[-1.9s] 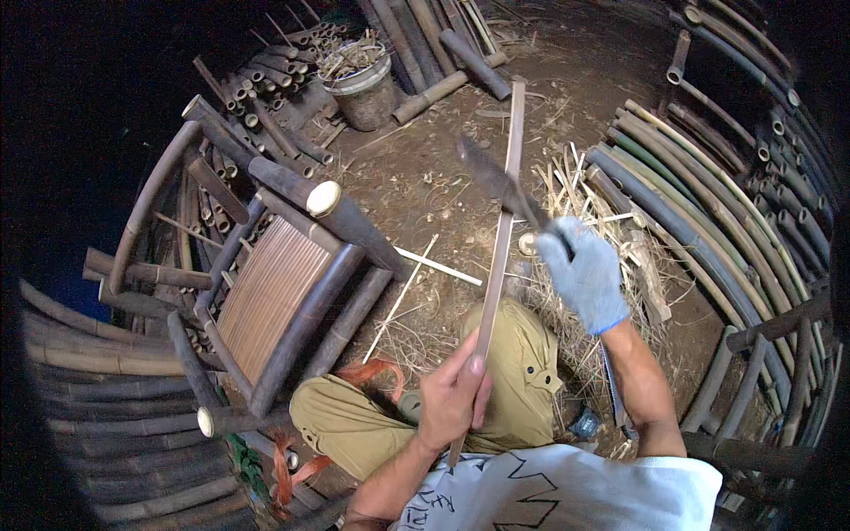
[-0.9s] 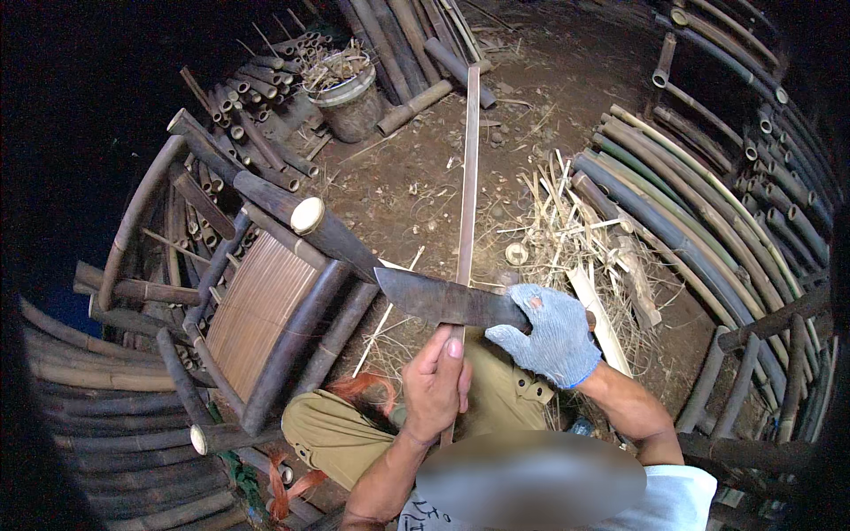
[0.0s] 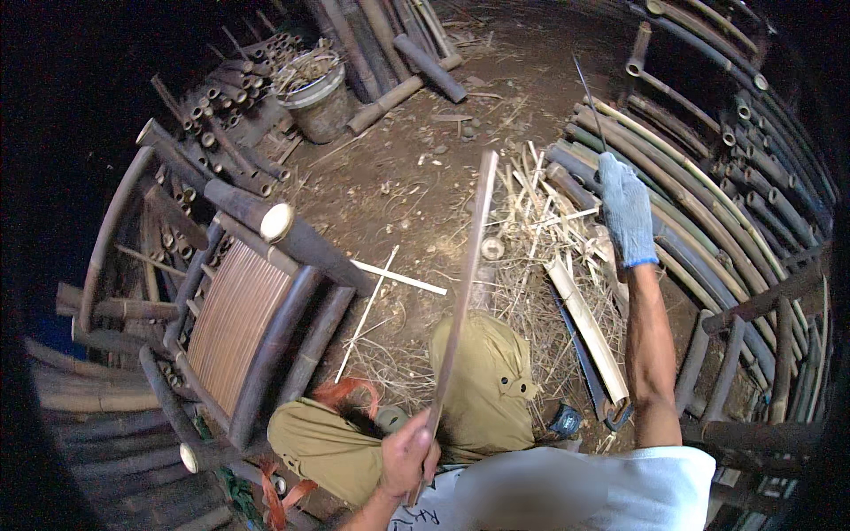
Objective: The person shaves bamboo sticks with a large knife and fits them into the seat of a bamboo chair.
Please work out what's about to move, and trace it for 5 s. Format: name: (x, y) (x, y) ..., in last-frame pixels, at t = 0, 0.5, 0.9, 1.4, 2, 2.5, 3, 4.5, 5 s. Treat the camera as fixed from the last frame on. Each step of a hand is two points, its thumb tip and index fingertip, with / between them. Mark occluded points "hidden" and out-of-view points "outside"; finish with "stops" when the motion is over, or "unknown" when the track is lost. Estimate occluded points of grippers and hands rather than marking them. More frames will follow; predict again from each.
large knife: (598, 130) (457, 283) (511, 217) (446, 304) (476, 227) (518, 192) (540, 168) (439, 284) (536, 190)
flat bamboo slat: (457, 325) (466, 271) (453, 372) (430, 273) (457, 310) (430, 297) (382, 285) (435, 302) (342, 277)
left hand: (427, 430)/(440, 406) (438, 337)/(462, 312) (430, 403)/(451, 375) (424, 352)/(437, 339) (440, 401)/(442, 372) (417, 386)/(424, 360) (384, 360)/(391, 342) (436, 353)/(441, 329) (374, 340)/(372, 319)
right hand: (602, 163)/(599, 166) (477, 311)/(506, 291) (523, 244)/(546, 237) (469, 327)/(494, 298) (493, 255)/(516, 242) (496, 228)/(490, 230) (504, 209)/(502, 204) (458, 306)/(482, 277) (513, 218)/(518, 240)

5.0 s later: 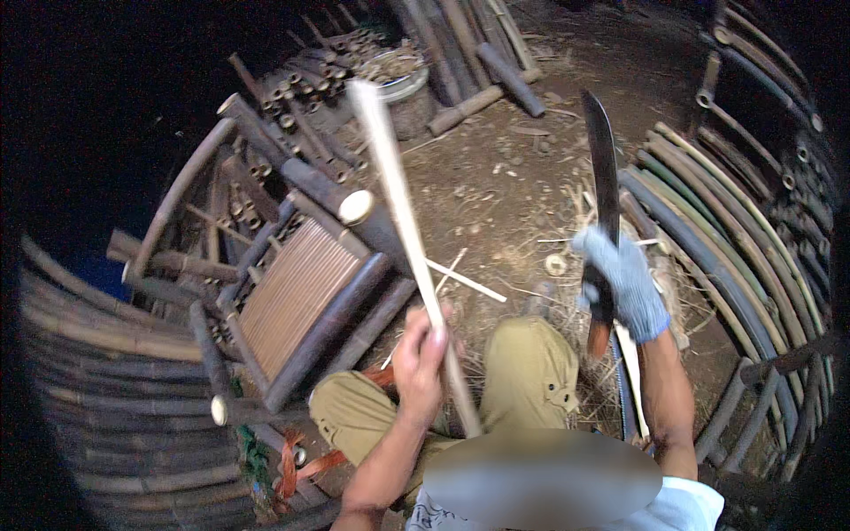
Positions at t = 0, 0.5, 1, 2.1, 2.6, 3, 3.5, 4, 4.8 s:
large knife: (607, 212) (555, 223) (493, 292) (656, 179) (583, 296) hidden hidden hidden hidden
flat bamboo slat: (418, 265) (508, 297) (493, 251) (431, 287) (158, 254) (210, 301) (260, 281) (260, 281) (274, 267)
left hand: (438, 328)/(439, 309) (498, 324)/(481, 288) (479, 325)/(498, 329) (390, 387)/(393, 353) (136, 218)/(138, 218) (228, 249)/(229, 251) (284, 244)/(286, 246) (284, 245)/(287, 249) (301, 232)/(303, 227)
right hand: (584, 235)/(585, 257) (517, 251)/(518, 267) (517, 320)/(535, 286) (646, 201)/(649, 201) (590, 291)/(602, 273) (346, 190)/(358, 168) (343, 203)/(359, 186) (350, 201)/(362, 187) (355, 201)/(365, 187)

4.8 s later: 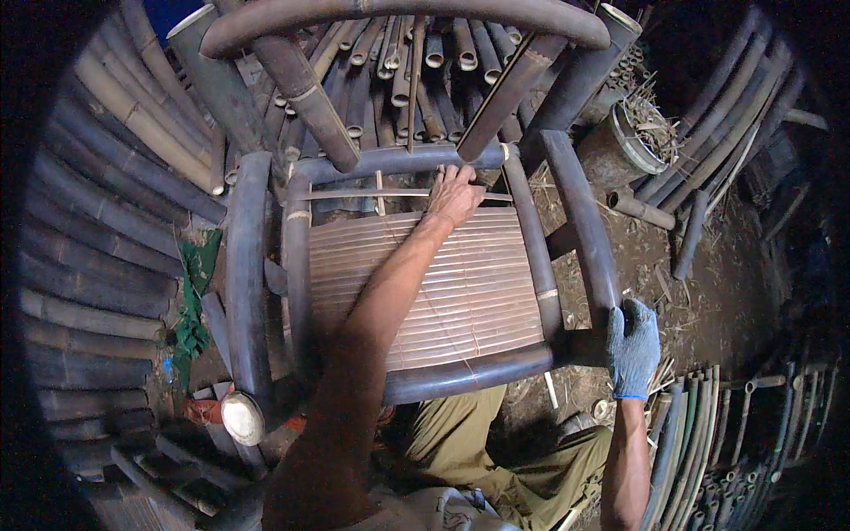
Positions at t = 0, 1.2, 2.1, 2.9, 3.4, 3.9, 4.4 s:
flat bamboo slat: (405, 192) (408, 182) (412, 210) stops
thin copper wire: hidden hidden hidden (459, 205) (458, 195) (462, 191) (551, 235)
left hand: (481, 198)/(483, 190) (389, 173)/(376, 181) (425, 224)/(429, 194) (452, 202)/(447, 204) (444, 196)/(439, 197) (447, 198)/(445, 200) (447, 189)/(441, 194)
right hand: (618, 312)/(630, 304) (575, 261)/(576, 251) (596, 271)/(598, 275) (469, 208)/(469, 208) (490, 212)/(477, 182) (478, 192)/(483, 174) (656, 270)/(646, 274)

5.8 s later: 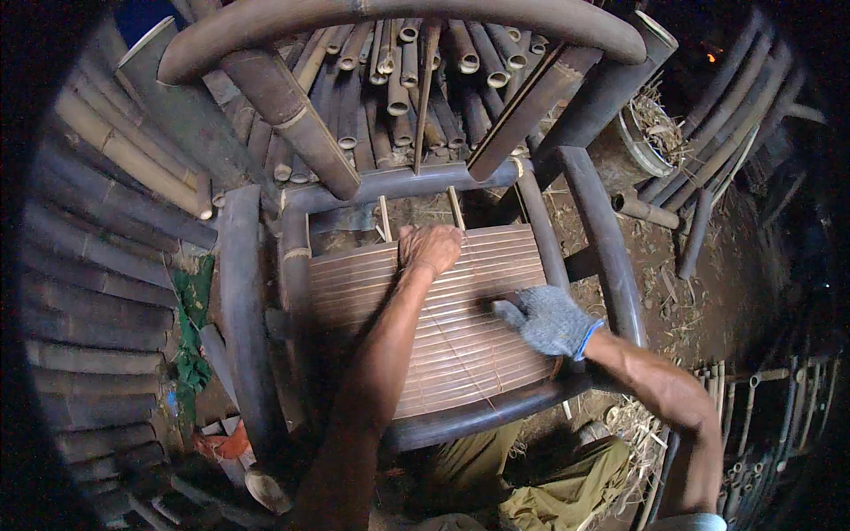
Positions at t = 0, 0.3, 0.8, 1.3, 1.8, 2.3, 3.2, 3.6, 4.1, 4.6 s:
thin copper wire: (478, 276) (500, 270) hidden hidden hidden hidden hidden (513, 215) stops
left hand: (455, 231)/(453, 243) (455, 235)/(452, 241) (446, 347)/(472, 317) (403, 286)/(406, 264) (391, 227)/(397, 224) (402, 228)/(397, 230) (383, 222)/(381, 211) (395, 237)/(391, 245) (389, 239)/(386, 236) (491, 276)/(478, 241)
right hand: (504, 299)/(517, 300) (548, 299)/(554, 307) (707, 336)/(733, 322) (523, 423)/(522, 410) (426, 221)/(426, 220) (402, 240)/(408, 225) (509, 160)/(484, 180) (457, 277)/(477, 281) (466, 316)/(474, 320) outside/(580, 521)

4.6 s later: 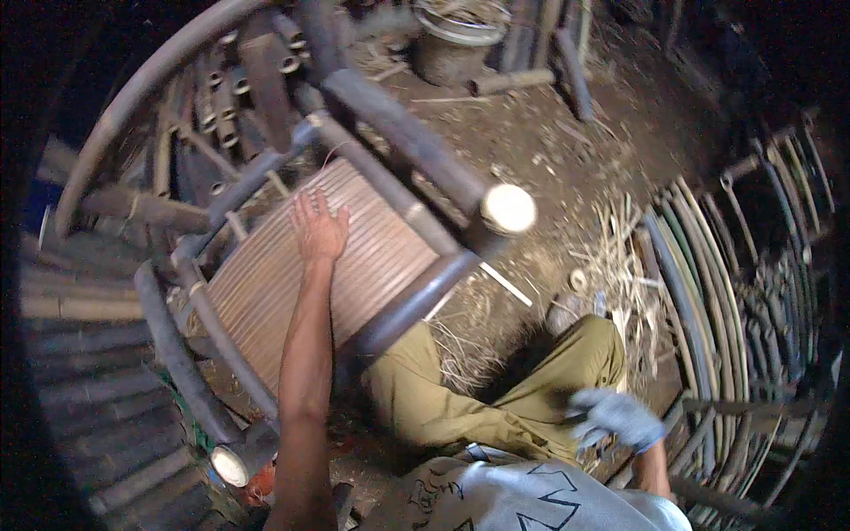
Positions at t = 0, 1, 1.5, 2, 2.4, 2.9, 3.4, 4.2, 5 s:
large knife: hidden (599, 339) (671, 262) (659, 278) (664, 298) (632, 325) (633, 327) (654, 334) (602, 293)
flat bamboo slat: (502, 281) (493, 245) (633, 264) (647, 293) (627, 297) (626, 314) (625, 314) hidden (628, 289)
left hand: (346, 211)/(320, 191) (513, 282)/(505, 281) (571, 346)/(574, 332) (682, 279)/(679, 255) (624, 288)/(627, 275) (615, 317)/(624, 311) (616, 321)/(622, 313) (724, 304)/(721, 286) (634, 280)/(629, 268)
right hand: (592, 410)/(578, 401) (593, 373)/(603, 361) (641, 288)/(635, 275) (628, 318)/(632, 303) (648, 351)/(659, 327) (633, 371)/(637, 356) (635, 376)/(638, 365) (649, 353)/(650, 351) (604, 325)/(606, 326)

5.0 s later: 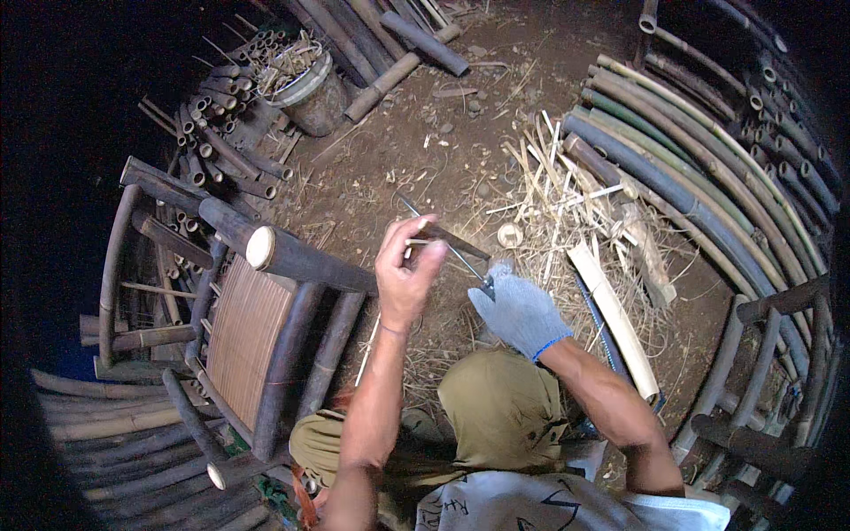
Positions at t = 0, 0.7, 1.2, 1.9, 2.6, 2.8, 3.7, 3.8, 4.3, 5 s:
large knife: (458, 256) (452, 264) (453, 262) (498, 287) (600, 257) (565, 256) (438, 283) (456, 236) (511, 136) (413, 315)
flat bamboo slat: (454, 240) (456, 240) (443, 239) (439, 237) (441, 349) (444, 344) (408, 262) (434, 288) (443, 337) (380, 269)
thin bamboo splinter: hidden (452, 265) (432, 260) (428, 260) (403, 296) (403, 296) (403, 296) (403, 296) (403, 296) hidden
left hand: (428, 230)/(425, 219) (438, 231)/(418, 250) (410, 229)/(392, 250) (397, 226)/(383, 246) (422, 408)/(422, 402) (435, 383)/(441, 376) (420, 383)/(420, 359) (429, 405)/(421, 373) (413, 472)/(411, 451) (398, 371)/(402, 329)
right hand: (477, 293)/(498, 289) (479, 301)/(497, 304) (481, 298)/(498, 304) (501, 307)/(511, 319) (597, 312)/(605, 286) (574, 298)/(587, 252) (455, 313)/(492, 289) (467, 281)/(504, 260) (534, 167)/(557, 169) (435, 345)/(465, 313)

